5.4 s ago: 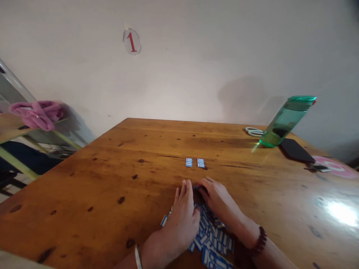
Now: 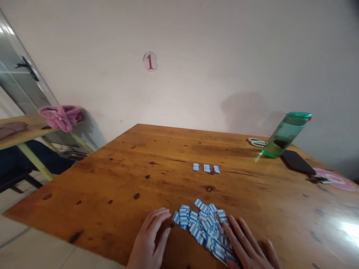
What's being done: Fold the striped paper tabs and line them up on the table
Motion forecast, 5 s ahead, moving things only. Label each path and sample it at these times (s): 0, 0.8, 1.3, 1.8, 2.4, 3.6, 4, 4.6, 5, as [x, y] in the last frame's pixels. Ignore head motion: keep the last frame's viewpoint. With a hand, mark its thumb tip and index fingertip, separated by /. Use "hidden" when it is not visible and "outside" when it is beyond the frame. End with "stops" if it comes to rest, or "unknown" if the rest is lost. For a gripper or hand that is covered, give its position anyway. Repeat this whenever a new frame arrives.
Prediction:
small stack of blue-striped paper tabs: hidden hidden hidden hidden [176, 212] [171, 179] [177, 159] [174, 166] [186, 173]
left hand: [167, 226]/[172, 216] [172, 215]/[179, 203] [173, 216]/[178, 212] [173, 215]/[176, 213] [172, 215]/[178, 215] [174, 175]/[172, 174] [178, 158]/[176, 158] [174, 165]/[173, 164] [186, 171]/[186, 170]

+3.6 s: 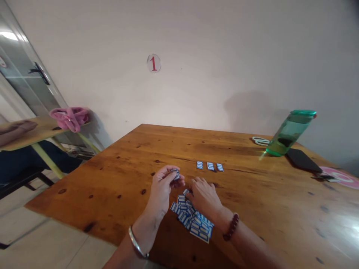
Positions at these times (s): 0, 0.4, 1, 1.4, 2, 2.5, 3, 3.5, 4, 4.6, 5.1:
small stack of blue-striped paper tabs: [176, 175] [181, 156] [179, 164] [190, 170] [196, 172] [205, 179] [207, 178] [207, 179] [207, 179] [190, 165] [190, 165]
left hand: [179, 171]/[177, 170] [182, 156]/[181, 155] [179, 162]/[178, 161] [190, 168]/[190, 167] [200, 171]/[198, 171] [207, 177]/[207, 178] [209, 177]/[209, 177] [212, 177]/[213, 179] [212, 179]/[211, 181] [192, 164]/[191, 165] [191, 165]/[191, 165]
right hand: [191, 190]/[191, 191] [192, 190]/[187, 189] [191, 195]/[183, 194] [206, 179]/[207, 170] [209, 173]/[211, 178] [208, 176]/[210, 181] [210, 174]/[213, 180] [209, 175]/[213, 182] [207, 176]/[211, 183] [203, 191]/[200, 193] [196, 200]/[192, 198]

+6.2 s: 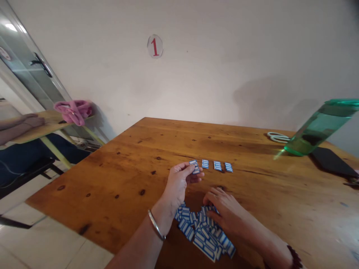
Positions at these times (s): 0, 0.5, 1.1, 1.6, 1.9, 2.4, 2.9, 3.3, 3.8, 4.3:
small stack of blue-striped paper tabs: [195, 167] [196, 168] [202, 173] [208, 180] [210, 181] [213, 183] [198, 169] [196, 168] [197, 169] [204, 176]
left hand: [197, 166]/[197, 167] [198, 166]/[197, 168] [205, 171]/[203, 172] [211, 178]/[209, 179] [213, 180]/[211, 182] [217, 182]/[214, 184] [202, 171]/[199, 171] [198, 169]/[196, 170] [199, 169]/[196, 171] [205, 175]/[204, 177]
right hand: [210, 211]/[205, 208] [208, 204]/[205, 203] [217, 180]/[216, 186] [218, 179]/[222, 185] [217, 179]/[221, 186] [216, 180]/[219, 185] [212, 193]/[212, 195] [211, 222]/[207, 216] [211, 220]/[208, 217] [216, 185]/[220, 188]

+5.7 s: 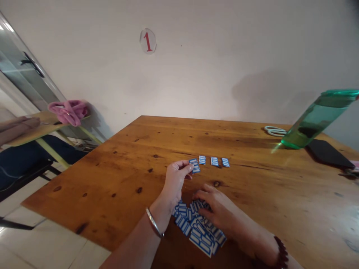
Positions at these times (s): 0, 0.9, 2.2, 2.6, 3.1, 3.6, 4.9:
small stack of blue-striped paper tabs: [194, 165] [192, 164] [190, 163] [202, 173] [209, 180] stops
left hand: [196, 166]/[195, 168] [193, 164]/[190, 165] [192, 163]/[190, 165] [204, 173]/[204, 175] [209, 178]/[210, 181] [211, 178]/[209, 180] [211, 176]/[209, 178]
right hand: [202, 208]/[193, 205] [209, 200]/[204, 202] [197, 188]/[199, 192] [211, 177]/[212, 179] stops

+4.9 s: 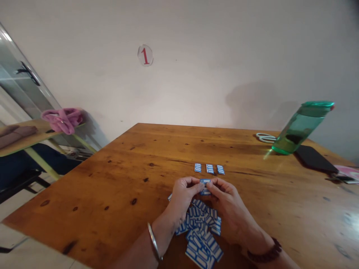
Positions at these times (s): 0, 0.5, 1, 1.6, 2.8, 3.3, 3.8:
left hand: [207, 185]/[205, 187] [207, 182]/[206, 186] [207, 182]/[205, 187] [207, 182]/[205, 188] [209, 185]/[206, 188] [205, 188]/[204, 187] [195, 187]/[199, 179]

